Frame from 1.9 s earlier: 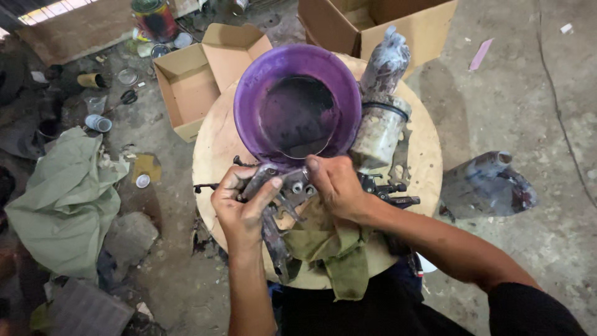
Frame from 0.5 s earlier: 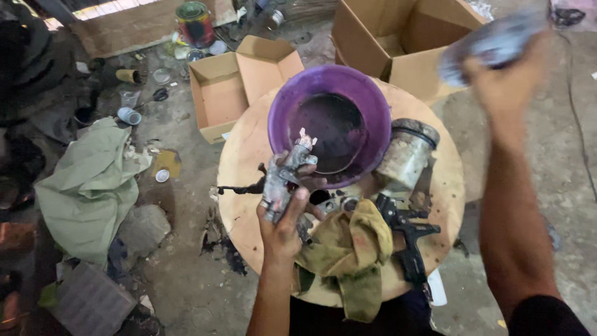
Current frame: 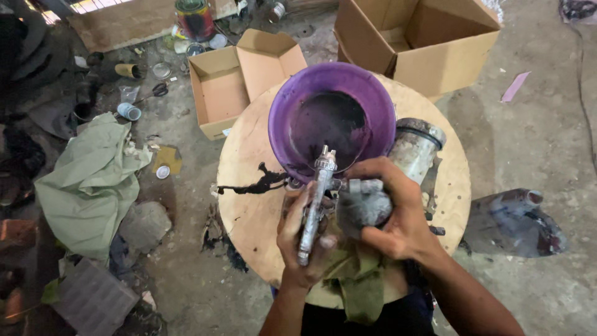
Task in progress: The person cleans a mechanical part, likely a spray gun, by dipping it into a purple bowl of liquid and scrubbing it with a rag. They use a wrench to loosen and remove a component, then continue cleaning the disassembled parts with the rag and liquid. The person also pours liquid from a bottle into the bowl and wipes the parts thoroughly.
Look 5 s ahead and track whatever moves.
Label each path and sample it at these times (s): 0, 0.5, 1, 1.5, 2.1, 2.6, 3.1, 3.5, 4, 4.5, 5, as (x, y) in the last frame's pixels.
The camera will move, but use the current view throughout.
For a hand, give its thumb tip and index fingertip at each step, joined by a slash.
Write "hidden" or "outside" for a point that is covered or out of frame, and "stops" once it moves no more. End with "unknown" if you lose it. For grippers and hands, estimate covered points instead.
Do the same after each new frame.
silver spray gun body: (317, 201) (316, 210) (321, 211) (315, 217) (316, 219) (318, 219) (321, 219) (326, 221) (329, 222) (321, 217) (325, 217)
paint-streaked metal cup: (364, 207) (336, 212) (342, 216) (337, 226) (337, 230) (339, 228) stops
left hand: (333, 235)/(307, 182) (344, 246)/(315, 198) (350, 248)/(320, 200) (343, 246)/(315, 199) (347, 250)/(318, 199) (344, 249)/(320, 202) (346, 246)/(321, 203) (344, 244)/(325, 202) (339, 246)/(328, 202) (331, 244)/(322, 200) (334, 248)/(322, 199)
right hand: (363, 227)/(356, 174) (355, 193)/(349, 185) (355, 191)/(353, 188) (343, 210)/(347, 191) (340, 210)/(340, 191) (342, 201)/(345, 184) (344, 200)/(346, 186) (350, 187)/(351, 182) (350, 192)/(355, 190) (347, 205)/(352, 194) (344, 206)/(351, 191)

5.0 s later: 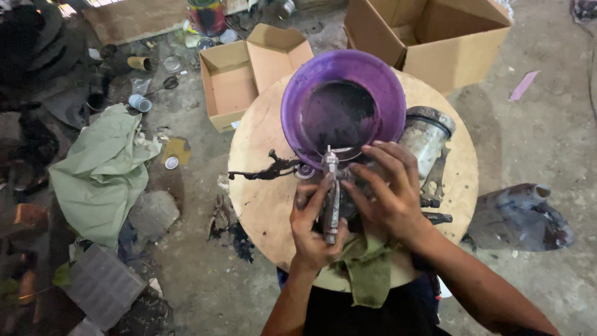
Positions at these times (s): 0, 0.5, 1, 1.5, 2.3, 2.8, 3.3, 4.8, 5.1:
silver spray gun body: (331, 194) (333, 195) (333, 194) (328, 193) (333, 192) (331, 197) (327, 201) (282, 190) (269, 178)
paint-streaked metal cup: (350, 198) (352, 197) (350, 195) (346, 199) (350, 195) (349, 203) (354, 201) (324, 229) (283, 203)
left hand: (340, 224)/(328, 176) (338, 226)/(330, 179) (341, 225)/(328, 177) (335, 223)/(325, 175) (343, 226)/(329, 179) (342, 229)/(327, 181) (343, 226)/(320, 182) (279, 269)/(288, 171) (245, 208)/(279, 161)
right hand: (349, 184)/(356, 168) (357, 168)/(358, 163) (352, 168)/(355, 164) (345, 188)/(348, 167) (347, 161)/(353, 157) (354, 176)/(348, 169) (354, 191)/(360, 165) (408, 165)/(390, 135) (389, 81)/(415, 50)

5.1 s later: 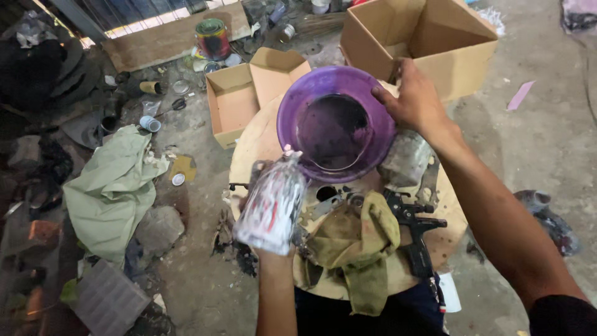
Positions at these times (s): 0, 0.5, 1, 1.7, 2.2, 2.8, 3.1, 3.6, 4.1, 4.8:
silver spray gun body: (259, 182) (262, 182) (279, 177) (268, 174) (279, 167) (294, 158) (293, 161) (294, 174) (310, 156) (321, 161)
paint-streaked metal cup: (273, 205) (261, 223) (286, 216) (285, 206) (300, 192) (305, 195) (320, 191) (333, 189) (350, 163) (352, 174)
purple plastic bowl: (337, 123) (334, 100) (305, 71) (274, 106) stops
left hand: (235, 209)/(270, 166) (225, 203)/(263, 172) (252, 189)/(287, 171) (247, 188)/(280, 169) (270, 175)/(297, 156) (275, 177)/(297, 155) (272, 179)/(295, 160) (265, 176)/(288, 157) (312, 176)/(304, 164) (358, 204)/(330, 165)
right hand: (373, 90)/(397, 61) (382, 79)/(384, 79) (354, 60)/(359, 60) (307, 99)/(323, 74) (311, 222)/(289, 170) (328, 224)/(304, 170) (312, 213)/(327, 138) (344, 225)/(315, 156) (340, 189)/(351, 130) (428, 221)/(448, 213)

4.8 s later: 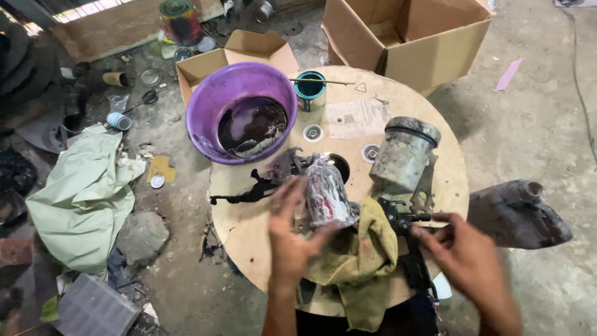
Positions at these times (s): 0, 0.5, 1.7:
black spray gun with grey cup: (399, 199) (408, 190) (389, 160)
olive green rag: (359, 259) (352, 260) (357, 273)
left hand: (338, 224)/(305, 182) (381, 278)/(398, 251) (332, 179)/(320, 148)
right hand: (416, 233)/(437, 221) (421, 232)/(436, 203) (340, 175)/(352, 134)

